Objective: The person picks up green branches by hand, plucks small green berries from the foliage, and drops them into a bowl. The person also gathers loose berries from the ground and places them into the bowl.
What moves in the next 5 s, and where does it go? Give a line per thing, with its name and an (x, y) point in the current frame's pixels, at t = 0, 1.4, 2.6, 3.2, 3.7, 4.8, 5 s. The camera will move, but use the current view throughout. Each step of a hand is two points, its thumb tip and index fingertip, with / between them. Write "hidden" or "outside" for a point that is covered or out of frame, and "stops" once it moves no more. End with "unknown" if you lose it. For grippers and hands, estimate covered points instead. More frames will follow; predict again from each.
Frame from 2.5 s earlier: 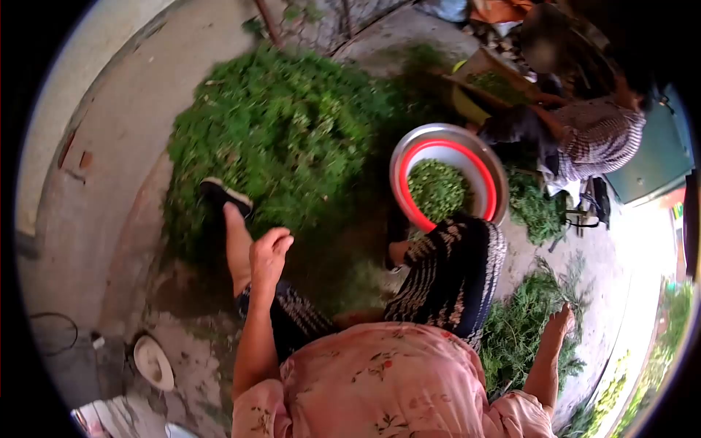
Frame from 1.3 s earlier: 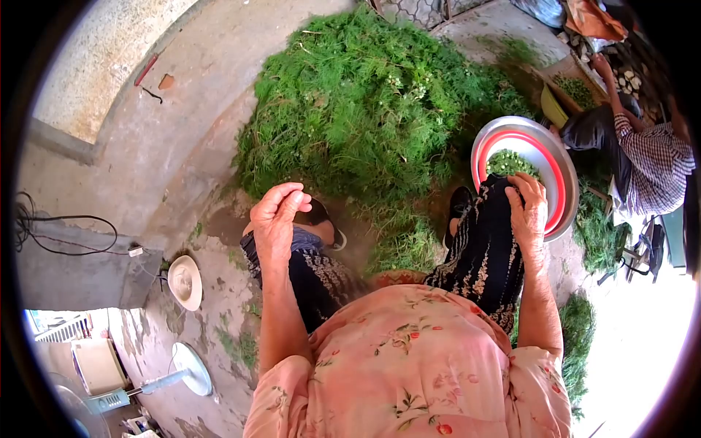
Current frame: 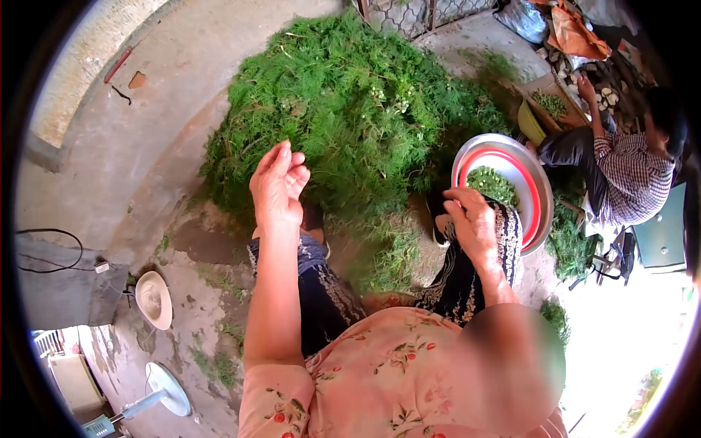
berry-laden cypress sprig: (390, 102) (385, 90) (414, 34) (418, 32) (408, 32) (372, 73) (382, 67)
large cypress branch with a yellowed frond: hidden (362, 129) (362, 87) (340, 74) (367, 94) (275, 99) (285, 91)
left hand: (284, 147)/(287, 144) (288, 97)/(294, 97) (330, 87)/(313, 73) (292, 84)/(294, 88) (328, 115)/(338, 84) (240, 105)/(241, 93) (249, 92)/(254, 78)
right hand: (450, 203)/(451, 194) (379, 112)/(380, 114) (411, 54)/(415, 61) (417, 53)/(421, 53) (411, 56)/(410, 55) (387, 76)/(390, 68) (378, 74)/(379, 65)

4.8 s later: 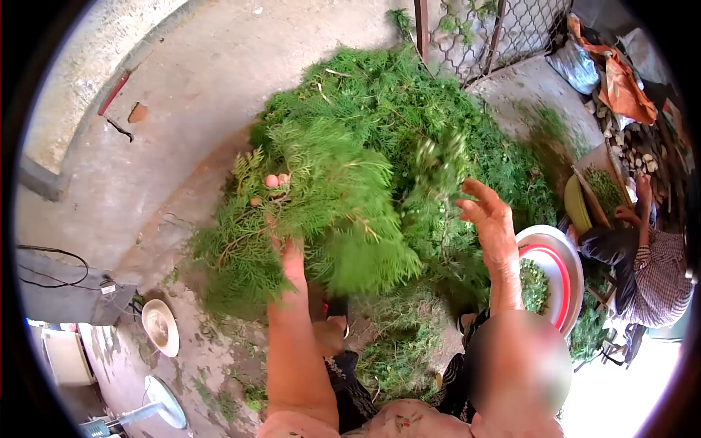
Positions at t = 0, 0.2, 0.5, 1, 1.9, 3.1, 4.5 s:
large cypress branch with a yellowed frond: (307, 208) (323, 213) (333, 216) (355, 211) (356, 220) (393, 213) (412, 211)
left hand: (258, 210)/(259, 197) (270, 205)/(276, 187) (313, 204)/(334, 189) (313, 229)/(322, 220) (396, 232)/(387, 207) (361, 221)/(370, 207) (411, 224)/(402, 210)
right hand: (464, 204)/(467, 182) (456, 205)/(456, 182) (409, 248)/(422, 205) (415, 247)/(413, 246) (424, 257)/(407, 231) (445, 234)/(446, 203) (487, 205)/(483, 201)

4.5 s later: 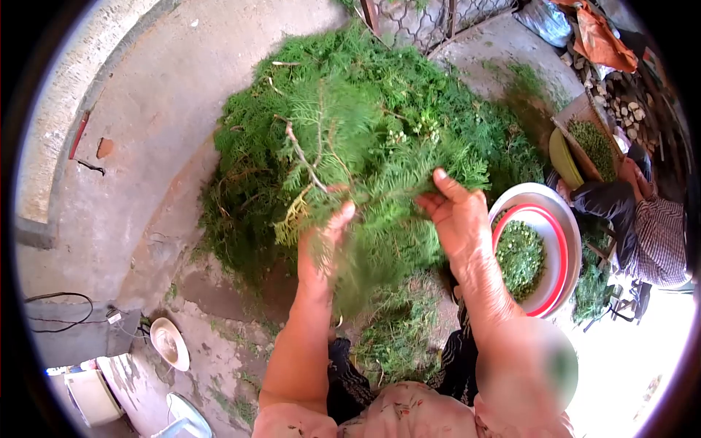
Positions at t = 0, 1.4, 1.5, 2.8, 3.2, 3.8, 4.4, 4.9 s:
large cypress branch with a yellowed frond: (356, 192) (314, 192) (313, 183) (462, 192) (597, 328) hidden hidden hidden
left hand: (352, 207)/(346, 193) (306, 198)/(307, 217) (322, 203)/(314, 202) (289, 199)/(290, 189) (258, 208)/(263, 199) (228, 221)/(230, 214) (247, 223)/(246, 217) (342, 248)/(338, 246)
right hand: (442, 172)/(438, 169) (426, 183)/(421, 180) (426, 183)/(421, 180) (518, 213)/(516, 213) (596, 370)/(593, 371) (557, 261)/(558, 250) (350, 273)/(347, 264) (331, 256)/(325, 249)

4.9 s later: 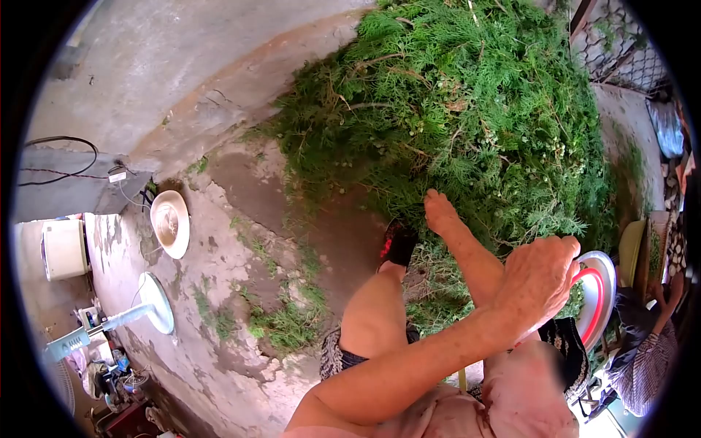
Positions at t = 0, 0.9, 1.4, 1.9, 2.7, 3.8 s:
small green cypress sprig: (422, 184) (442, 190) (406, 193) (435, 189) (571, 211) (602, 208)
small handful of green berries: hidden hidden hidden hidden (585, 266) (612, 230)
left hand: (571, 263)/(564, 257) (566, 279)/(562, 277) (552, 299)/(557, 288) (547, 282)/(551, 274) (586, 207)/(577, 184) (578, 197)/(564, 201)
right hand: (431, 216)/(428, 205) (453, 208)/(457, 191) (420, 222)/(411, 208) (453, 218)/(453, 193) (621, 257)/(625, 235) (607, 258)/(603, 251)

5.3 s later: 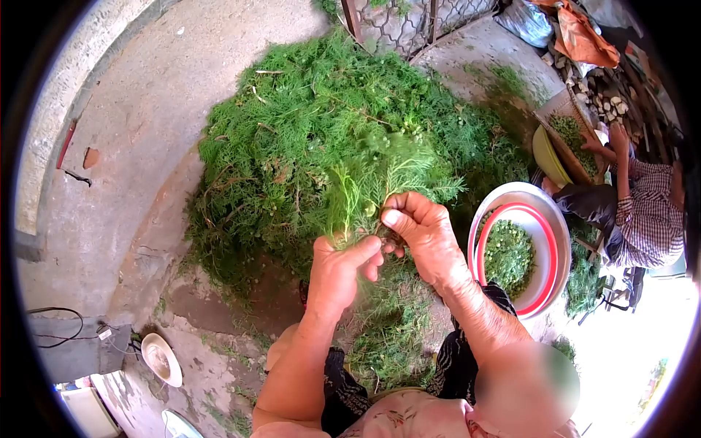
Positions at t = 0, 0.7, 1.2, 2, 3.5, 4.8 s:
small green cypress sprig: (375, 188) (368, 190) (381, 201) (359, 199) hidden hidden
small handful of green berries: (372, 209) (424, 211) hidden hidden hidden hidden
left hand: (375, 236)/(380, 239) (378, 232)/(377, 235) (387, 236)/(386, 243) (350, 231)/(359, 236) (400, 302)/(398, 298) (247, 284)/(233, 271)
right hand: (382, 219)/(385, 214) (422, 191)/(422, 191) (421, 190)/(409, 206) (529, 209)/(531, 199) (559, 354)/(563, 349) (528, 306)/(535, 306)

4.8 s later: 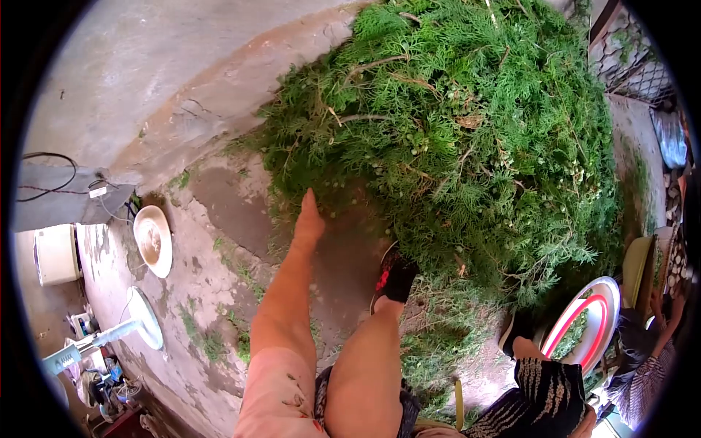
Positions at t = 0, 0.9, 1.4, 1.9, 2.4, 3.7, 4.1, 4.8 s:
loose green berries: (342, 195) (342, 195) (359, 201) (366, 207) (364, 228) (364, 228) (366, 227) (353, 229)
left hand: (319, 215)/(309, 189) (347, 224)/(345, 208) (356, 212)/(355, 197) (372, 218)/(370, 204) (361, 250)/(348, 230) (349, 241)/(343, 235) (372, 233)/(362, 217) (350, 229)/(346, 222)

